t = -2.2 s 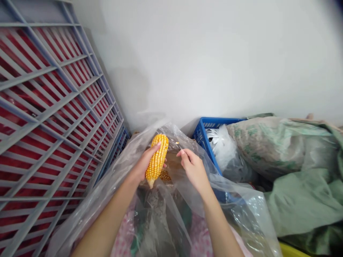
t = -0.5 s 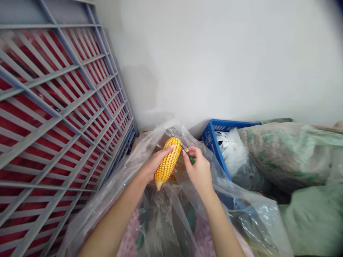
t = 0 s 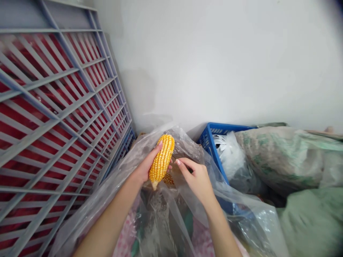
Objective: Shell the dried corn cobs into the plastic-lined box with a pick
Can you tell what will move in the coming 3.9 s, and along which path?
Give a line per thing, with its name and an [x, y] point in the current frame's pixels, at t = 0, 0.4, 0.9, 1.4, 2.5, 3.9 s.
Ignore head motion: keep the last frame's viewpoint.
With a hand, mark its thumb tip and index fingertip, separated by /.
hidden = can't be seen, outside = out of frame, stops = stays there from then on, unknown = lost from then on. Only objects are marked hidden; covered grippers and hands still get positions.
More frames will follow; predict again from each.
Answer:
green-handled metal pick: [183, 166] [187, 168] [177, 167] [177, 164] [181, 168] [187, 159]
left hand: [163, 144]/[171, 155] [167, 148]/[171, 156] [170, 149]/[172, 154] [165, 145]/[171, 154] [173, 152]/[174, 156] [168, 147]/[171, 153]
right hand: [179, 162]/[174, 164] [181, 164]/[177, 171] [177, 166]/[174, 170] [178, 161]/[174, 168] [179, 165]/[176, 172] [185, 155]/[183, 168]

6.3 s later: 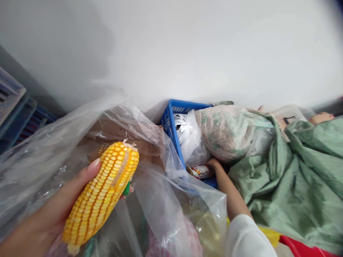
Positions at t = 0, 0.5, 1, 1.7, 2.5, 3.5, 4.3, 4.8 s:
yellow dried corn cob: hidden [96, 182] [81, 179] [73, 175] [67, 179] [70, 182] [79, 183] [84, 179]
green-handled metal pick: hidden [119, 180] [107, 177] [109, 185] [112, 197] [114, 196] [116, 194] [114, 183]
right hand: [205, 160]/[207, 160] [203, 159]/[205, 160] [125, 143]/[131, 146] [119, 180]/[116, 179] [99, 198]/[94, 196] [105, 198]/[100, 203] [107, 195]/[104, 203] [109, 184]/[108, 188]

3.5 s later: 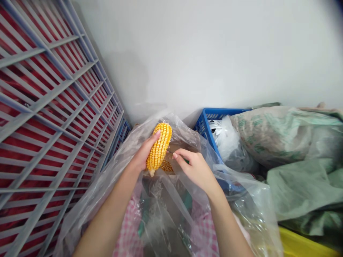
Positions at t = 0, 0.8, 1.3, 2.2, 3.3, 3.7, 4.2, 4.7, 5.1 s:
yellow dried corn cob: [159, 147] [162, 150] [161, 150] [157, 153] [163, 155] [165, 154] [166, 153] [165, 153] [163, 151]
green-handled metal pick: [180, 157] [179, 158] [174, 156] [171, 154] [178, 149] [177, 149] [180, 149] [179, 149] [176, 148]
left hand: [161, 133]/[167, 138] [165, 136]/[170, 141] [167, 139]/[167, 143] [161, 140]/[165, 145] [166, 137]/[175, 142] [168, 136]/[176, 142] [167, 136]/[174, 138] [165, 136]/[173, 138] [163, 135]/[170, 135]
right hand: [176, 156]/[172, 161] [176, 156]/[173, 163] [173, 155]/[170, 160] [171, 154]/[171, 162] [169, 153]/[171, 145] [172, 150]/[170, 146] [173, 147]/[173, 140] [172, 146]/[173, 137] [167, 144]/[171, 136]

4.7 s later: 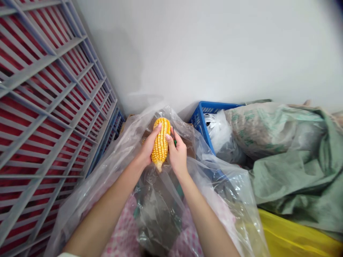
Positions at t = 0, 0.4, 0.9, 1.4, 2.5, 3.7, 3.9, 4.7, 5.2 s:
yellow dried corn cob: [161, 143] [159, 140] [161, 143] [163, 141] [161, 144] [162, 140] [162, 141] [162, 137] [155, 132]
left hand: [161, 126]/[170, 127] [159, 125]/[167, 125] [163, 127]/[169, 130] [165, 126]/[171, 128] [163, 128]/[170, 131] [163, 124]/[171, 128] [164, 126]/[171, 130] [166, 128]/[167, 131] [154, 118]/[162, 122]

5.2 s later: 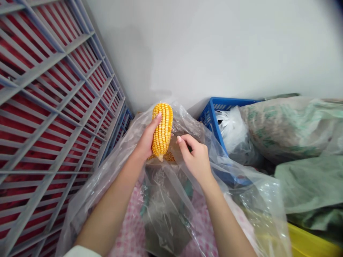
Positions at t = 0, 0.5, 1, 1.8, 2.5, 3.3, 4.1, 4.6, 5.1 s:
yellow dried corn cob: [162, 130] [167, 132] [171, 137] [164, 143] [163, 142] [165, 137] [165, 139] [160, 136] [163, 137]
green-handled metal pick: [183, 141] [184, 143] [186, 145] [177, 146] [177, 143] [185, 145] [179, 147] [182, 145] [183, 147]
left hand: [161, 115]/[170, 120] [167, 117]/[174, 118] [166, 123]/[174, 123] [160, 129]/[167, 131] [158, 126]/[166, 128] [164, 121]/[173, 125] [167, 125]/[171, 130] [159, 119]/[167, 126] [161, 118]/[170, 124]
right hand: [179, 140]/[176, 145] [180, 140]/[176, 142] [183, 139]/[182, 145] [175, 142]/[174, 148] [176, 143]/[177, 150] [183, 143]/[186, 151] [176, 144]/[178, 153] [180, 143]/[185, 153] [180, 146]/[185, 154]

